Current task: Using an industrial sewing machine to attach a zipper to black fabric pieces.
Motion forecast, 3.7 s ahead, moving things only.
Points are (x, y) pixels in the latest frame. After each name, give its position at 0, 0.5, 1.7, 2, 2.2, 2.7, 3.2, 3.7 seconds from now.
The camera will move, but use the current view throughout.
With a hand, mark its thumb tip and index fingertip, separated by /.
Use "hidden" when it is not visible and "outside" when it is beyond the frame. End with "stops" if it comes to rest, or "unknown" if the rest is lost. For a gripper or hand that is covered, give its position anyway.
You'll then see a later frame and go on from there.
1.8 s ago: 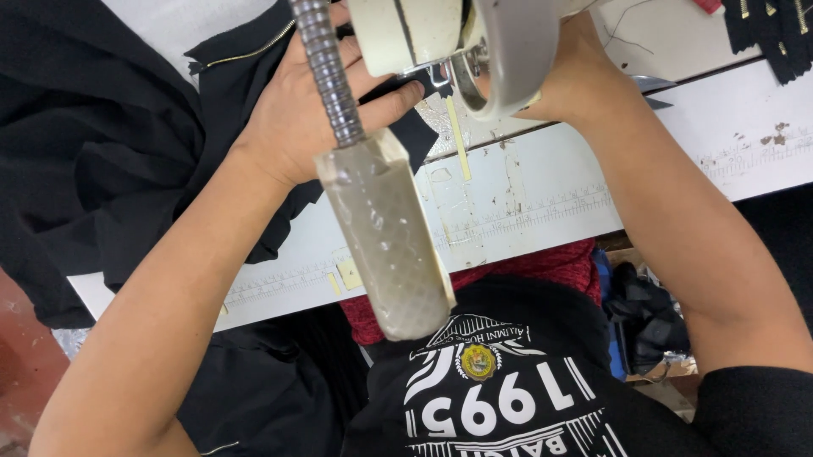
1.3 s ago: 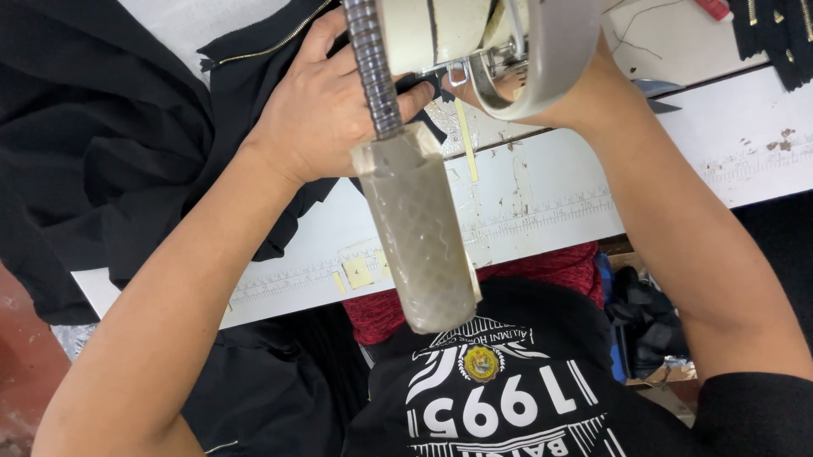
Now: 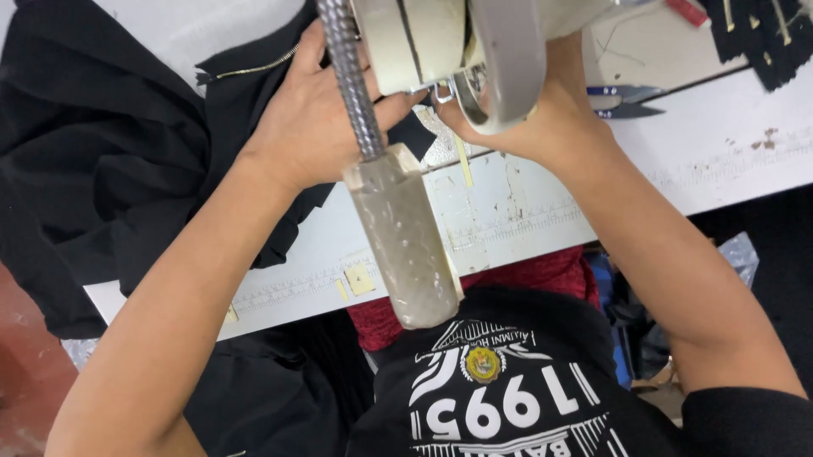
black garment with gold zipper: (165, 142) (168, 153) (175, 156) (173, 164) (174, 162) (168, 167) (167, 169) (175, 156)
left hand: (391, 113)/(416, 92) (413, 134)/(423, 99) (395, 127)/(412, 103) (385, 126)/(415, 102) (386, 127)/(413, 102) (386, 126)/(419, 100) (392, 123)/(421, 100) (385, 134)/(425, 91)
right hand: (436, 100)/(482, 96) (437, 93)/(477, 37) (453, 92)/(453, 81) (453, 103)/(477, 55) (458, 81)/(480, 62) (469, 81)/(455, 70) (450, 97)/(445, 79) (447, 121)/(462, 72)

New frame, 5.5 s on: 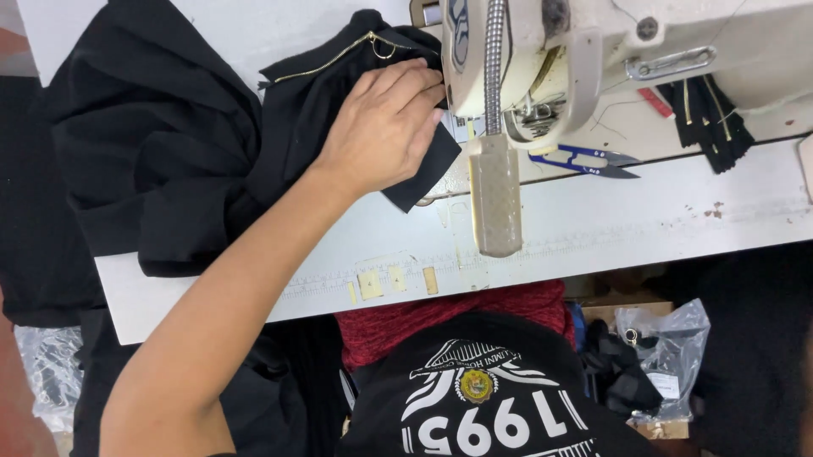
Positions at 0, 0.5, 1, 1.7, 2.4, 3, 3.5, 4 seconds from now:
black garment with gold zipper: (222, 152) (222, 170) (210, 201) (207, 225) (202, 216) (225, 244) stops
blue thread snips: (584, 160) (584, 160) (584, 160) (439, 269) (333, 136) (359, 227) (370, 245) (393, 246)
left hand: (438, 112)/(443, 90) (422, 144)/(445, 89) (354, 172)/(335, 117) (439, 276)/(443, 266) (371, 135)/(344, 113) (361, 217)/(359, 214) (414, 242)/(391, 213) (427, 230)/(410, 213)

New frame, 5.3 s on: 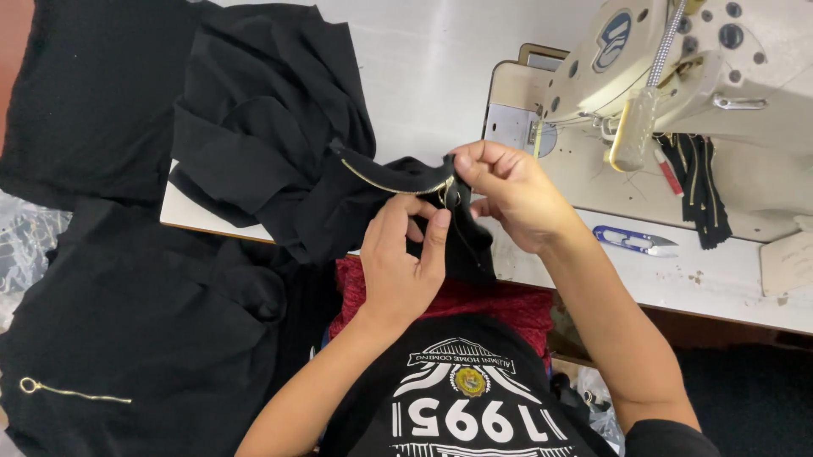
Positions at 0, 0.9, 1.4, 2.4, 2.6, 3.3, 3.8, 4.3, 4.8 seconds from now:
black garment with gold zipper: (299, 159) (295, 155) (295, 160) (309, 150) (310, 147) (317, 144) (319, 142) (335, 144) (345, 137)
left hand: (444, 213)/(433, 198) (428, 192)/(432, 200) (439, 201)/(443, 210) (460, 222)/(449, 184) (449, 191)/(453, 185) (464, 185)/(469, 179) (476, 164)/(482, 162) (485, 159)/(480, 125) (500, 110)/(500, 110)
right hand: (455, 156)/(449, 162) (450, 183)/(450, 187) (456, 178)/(455, 176) (458, 210)/(460, 183) (458, 225)/(474, 187) (508, 195)/(484, 188) (457, 226)/(454, 223) (510, 186)/(506, 176) (521, 184)/(515, 177)

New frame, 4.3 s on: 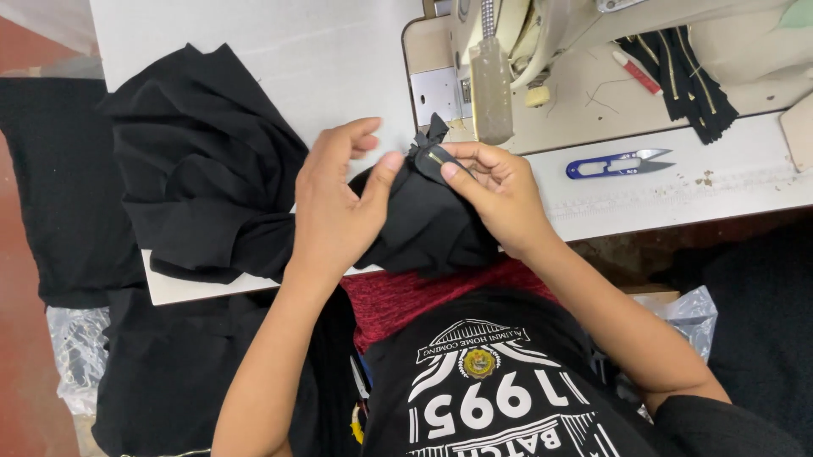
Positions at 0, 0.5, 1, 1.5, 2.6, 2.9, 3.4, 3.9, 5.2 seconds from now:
black garment with gold zipper: (254, 190) (270, 175) (278, 172) (274, 177) (268, 176) (270, 176) (267, 174) (274, 172) (276, 167)
left hand: (394, 155)/(375, 122) (400, 92)/(404, 89) (439, 162)/(453, 159) (414, 167)/(435, 168) (437, 178)/(438, 169) (425, 175)/(445, 165) (422, 169)/(433, 179) (432, 177)/(436, 179) (433, 202)/(421, 206)
right hand: (443, 165)/(439, 154) (461, 155)/(454, 148) (461, 159)/(457, 165) (477, 151)/(489, 165) (466, 178)/(455, 164) (462, 174)/(452, 166) (449, 178)/(432, 180) (461, 178)/(445, 180) (444, 195)/(435, 189)

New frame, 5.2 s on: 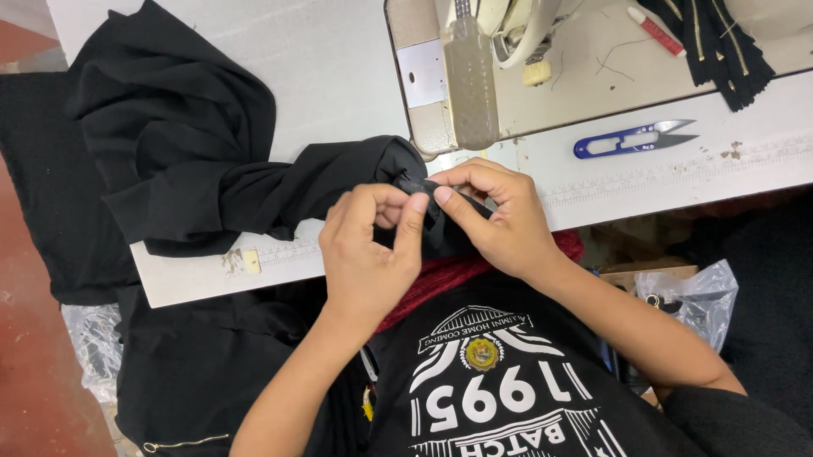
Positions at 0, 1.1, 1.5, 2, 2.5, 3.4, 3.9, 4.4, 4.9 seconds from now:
black garment with gold zipper: (248, 171) (238, 172) (233, 166) stops
left hand: (424, 199)/(411, 204) (407, 190)/(415, 179) (406, 189)/(423, 198) (425, 197)/(408, 179) (413, 213)/(423, 223) (421, 223)/(430, 220) (422, 223)/(422, 227) (416, 209)/(423, 198) (386, 196)/(412, 208)
right hand: (437, 190)/(426, 183) (441, 190)/(433, 184) (437, 198)/(428, 195) (436, 197)/(434, 188) (438, 216)/(438, 205) (445, 217)/(441, 207) (441, 211)/(432, 202) (440, 205)/(428, 202) (438, 210)/(432, 210)

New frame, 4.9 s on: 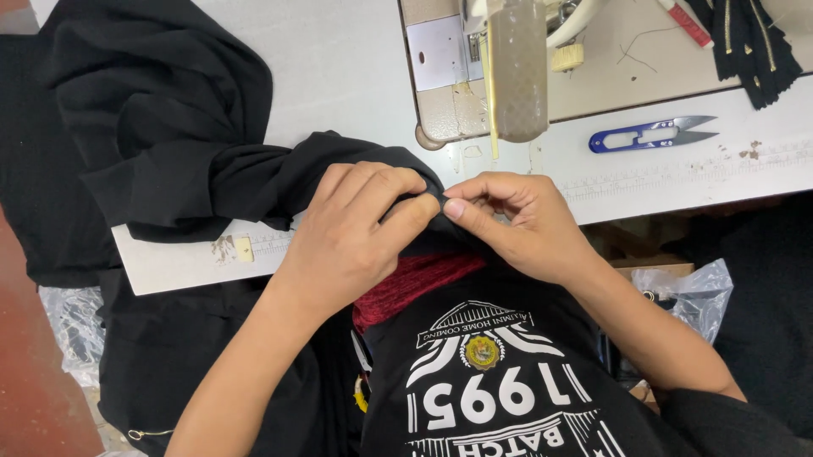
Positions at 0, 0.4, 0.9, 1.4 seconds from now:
black garment with gold zipper: (229, 156) (228, 156) (230, 154) (241, 145)
left hand: (397, 193)/(425, 208) (439, 220)/(425, 215) (423, 226)/(435, 220) (411, 175)/(416, 176)
right hand: (450, 208)/(442, 208) (444, 210)/(438, 201) (454, 227)/(448, 218) (444, 199)/(434, 196)

